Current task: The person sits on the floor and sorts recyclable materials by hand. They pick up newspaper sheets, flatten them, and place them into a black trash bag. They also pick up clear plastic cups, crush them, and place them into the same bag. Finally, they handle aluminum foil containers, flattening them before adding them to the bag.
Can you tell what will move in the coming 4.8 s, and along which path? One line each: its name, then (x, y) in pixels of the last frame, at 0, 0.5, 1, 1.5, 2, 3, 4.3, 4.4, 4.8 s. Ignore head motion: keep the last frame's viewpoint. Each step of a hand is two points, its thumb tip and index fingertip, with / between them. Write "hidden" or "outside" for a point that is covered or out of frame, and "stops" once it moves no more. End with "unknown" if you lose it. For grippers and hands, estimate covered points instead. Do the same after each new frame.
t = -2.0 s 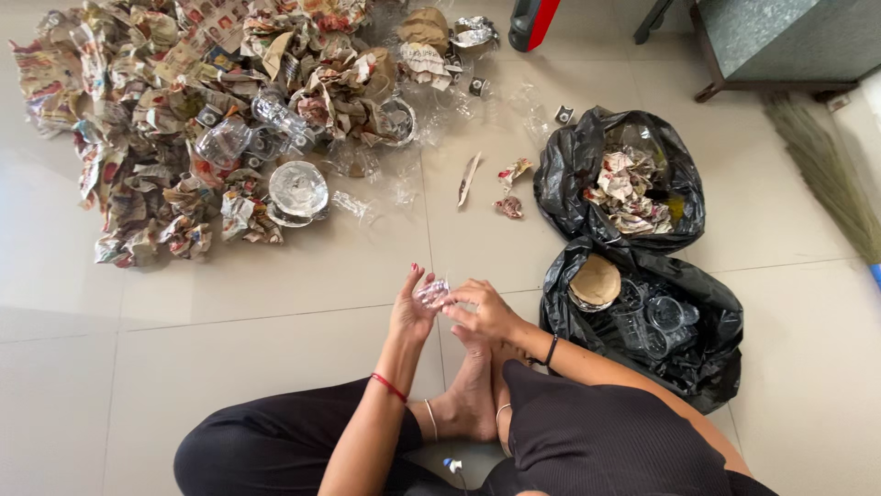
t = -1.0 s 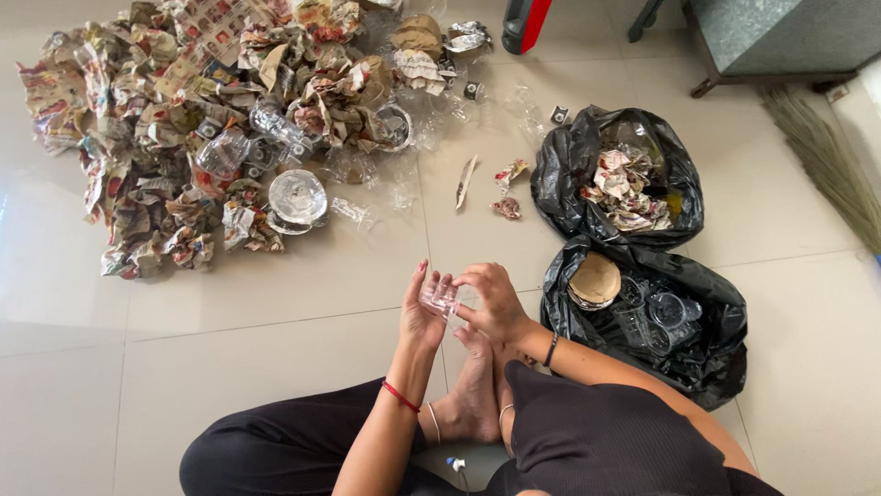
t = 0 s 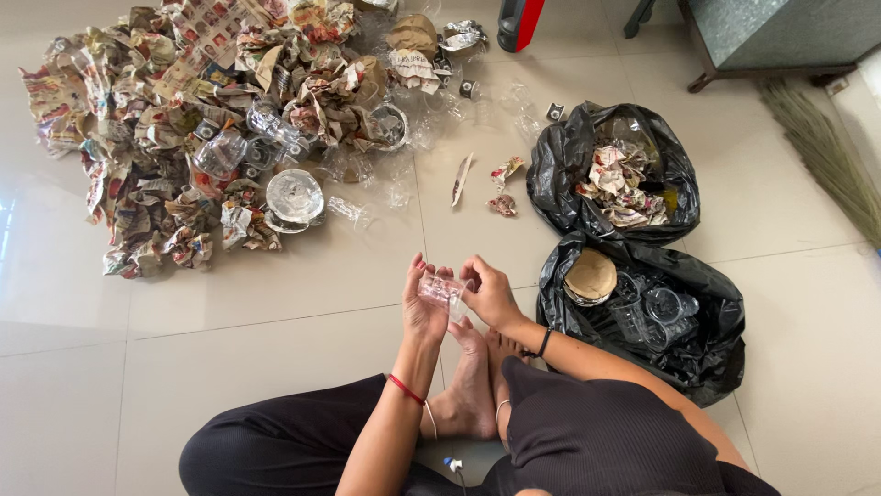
clear plastic cup: (440, 291) (434, 289) (432, 292) (429, 291) (438, 278) (450, 289) (514, 292) (523, 290) hidden
left hand: (421, 266)/(421, 256) (413, 264)/(418, 255) (404, 262)/(414, 249) (402, 260)/(412, 247) (416, 263)/(424, 252) (413, 280)/(403, 246) (487, 270)/(500, 276) (491, 268)/(504, 277) (471, 277)/(480, 284)
right hand: (448, 285)/(464, 278) (452, 296)/(463, 274) (432, 333)/(435, 307) (428, 329)/(425, 294) (446, 313)/(442, 292) (447, 313)/(438, 300) (513, 312)/(505, 302) (530, 311)/(525, 299) (618, 304)/(619, 294)

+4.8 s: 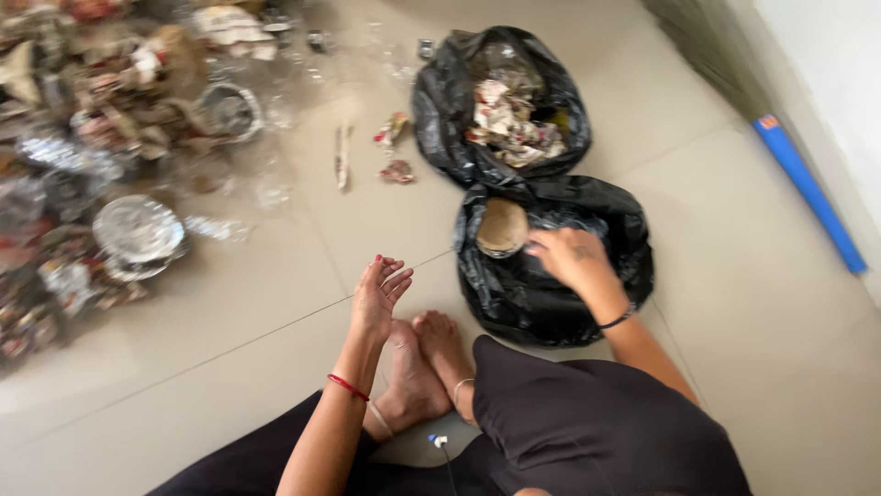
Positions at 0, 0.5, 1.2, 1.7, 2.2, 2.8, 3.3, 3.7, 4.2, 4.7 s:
clear plastic cup: (271, 192) (271, 192) (250, 200) (272, 304) (298, 303) (313, 304) (313, 316) (311, 315) (316, 314) (320, 315)
left hand: (377, 259)/(390, 263) (262, 298)/(272, 292) (247, 290)/(267, 283) (265, 294)/(280, 275) (301, 312)/(301, 279) (321, 327)/(317, 285) (269, 309)/(292, 285) (284, 309)/(289, 289) (275, 306)/(292, 287) (280, 306)/(298, 294)
right hand: (531, 250)/(530, 238) (407, 240)/(406, 227) (268, 197)/(276, 196) (294, 318)/(286, 297) (323, 291)/(317, 289) (330, 288)/(322, 303) (321, 354)/(307, 315) (318, 306)/(301, 319) (322, 334)/(307, 316) (323, 331)/(313, 314)

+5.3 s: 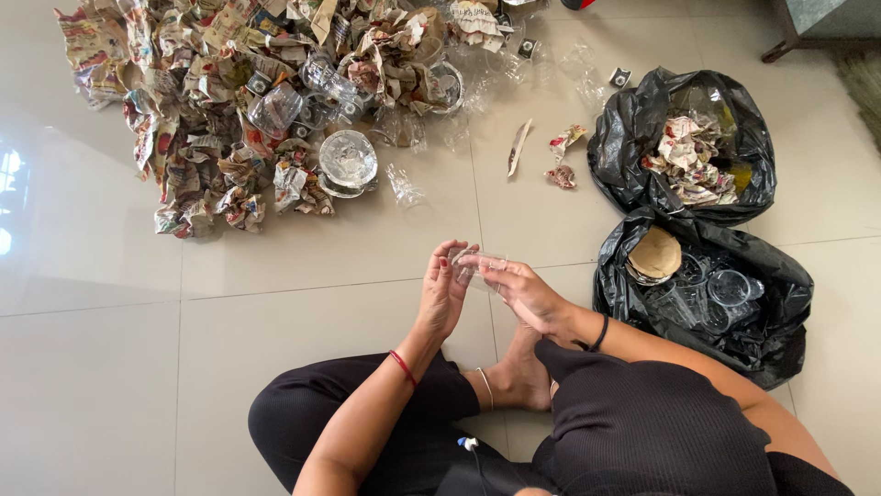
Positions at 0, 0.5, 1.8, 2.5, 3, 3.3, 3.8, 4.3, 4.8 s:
left hand: (443, 260)/(454, 243) (445, 263)/(458, 244) (428, 263)/(446, 243) (425, 255)/(448, 238) (424, 261)/(448, 239) (435, 256)/(449, 241) stops
right hand: (483, 271)/(463, 262) (496, 254)/(464, 257) (487, 273)/(452, 266) (462, 317)/(450, 285) (473, 305)/(447, 271) (466, 320)/(452, 266) (468, 305)/(459, 260) (468, 313)/(458, 268) (477, 304)/(466, 268)

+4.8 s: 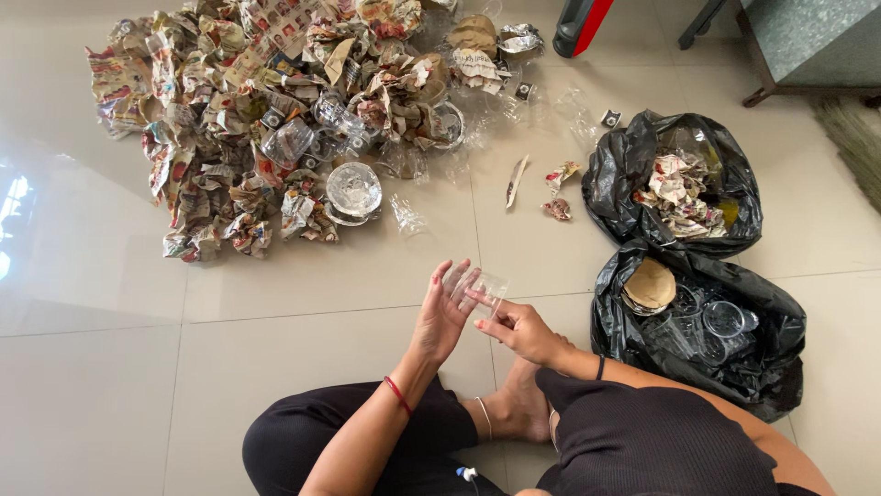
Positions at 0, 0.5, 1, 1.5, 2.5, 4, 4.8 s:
clear plastic cup: (475, 291) (475, 296) (541, 286) (569, 280) (654, 265) hidden hidden
clear plastic cup: (406, 215) (406, 215) (406, 215) (406, 215) (406, 215) (460, 254) (476, 271)
left hand: (436, 279)/(450, 263) (447, 283)/(456, 265) (522, 261)/(523, 252) (541, 243)/(550, 239) (525, 256)/(526, 253) (456, 277)/(446, 260) (454, 256)/(454, 247)
right hand: (477, 328)/(467, 293) (488, 312)/(469, 294) (540, 320)/(542, 304) (570, 320)/(578, 284) (638, 280)/(637, 275) (479, 280)/(473, 267) (487, 286)/(475, 266)

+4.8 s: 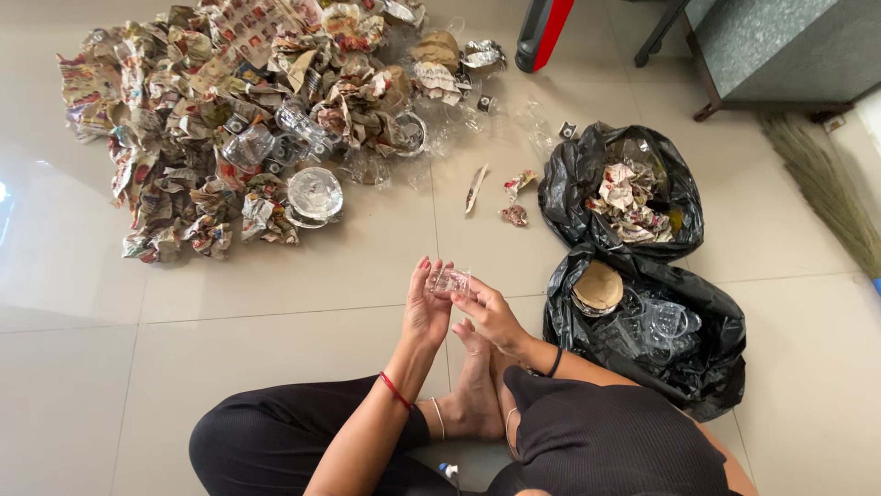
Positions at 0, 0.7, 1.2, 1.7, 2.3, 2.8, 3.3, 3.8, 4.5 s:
clear plastic cup: (449, 282) (436, 284) (440, 283) (440, 285) (450, 293) (459, 293) (453, 296) (450, 300) (631, 286)
left hand: (423, 267)/(426, 258) (416, 259)/(425, 255) (422, 257)/(428, 254) (413, 256)/(425, 246) (399, 266)/(432, 255) (413, 272)/(445, 267) (404, 265)/(437, 263) (419, 264)/(437, 273) (514, 289)/(525, 294)
right hand: (454, 296)/(444, 277) (452, 326)/(447, 303) (462, 329)/(446, 296) (439, 329)/(429, 279) (453, 331)/(436, 277) (472, 315)/(447, 277) (448, 335)/(437, 293) (460, 340)/(458, 313) (643, 294)/(636, 286)

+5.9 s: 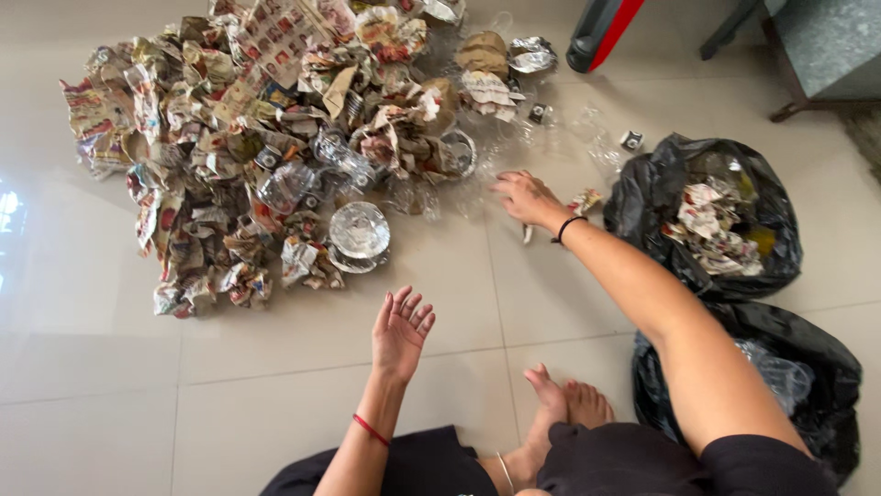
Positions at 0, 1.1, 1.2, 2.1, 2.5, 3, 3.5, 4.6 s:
clear plastic cup: (476, 197) (472, 325) (480, 331) (455, 363) (456, 363) (455, 364) (462, 363) (462, 367)
left hand: (387, 296)/(408, 290) (450, 325)/(465, 313) (455, 329)/(468, 318) (398, 310)/(425, 316) (401, 325)/(428, 317) (405, 324)/(428, 318) (401, 334)/(436, 321) (432, 327)/(440, 321)
right hand: (501, 200)/(488, 186) (492, 340)/(496, 325) (494, 351)/(494, 330) (465, 390)/(454, 380) (455, 397)/(457, 370) (456, 408)/(438, 352) (453, 402)/(435, 368) (459, 401)/(442, 366)

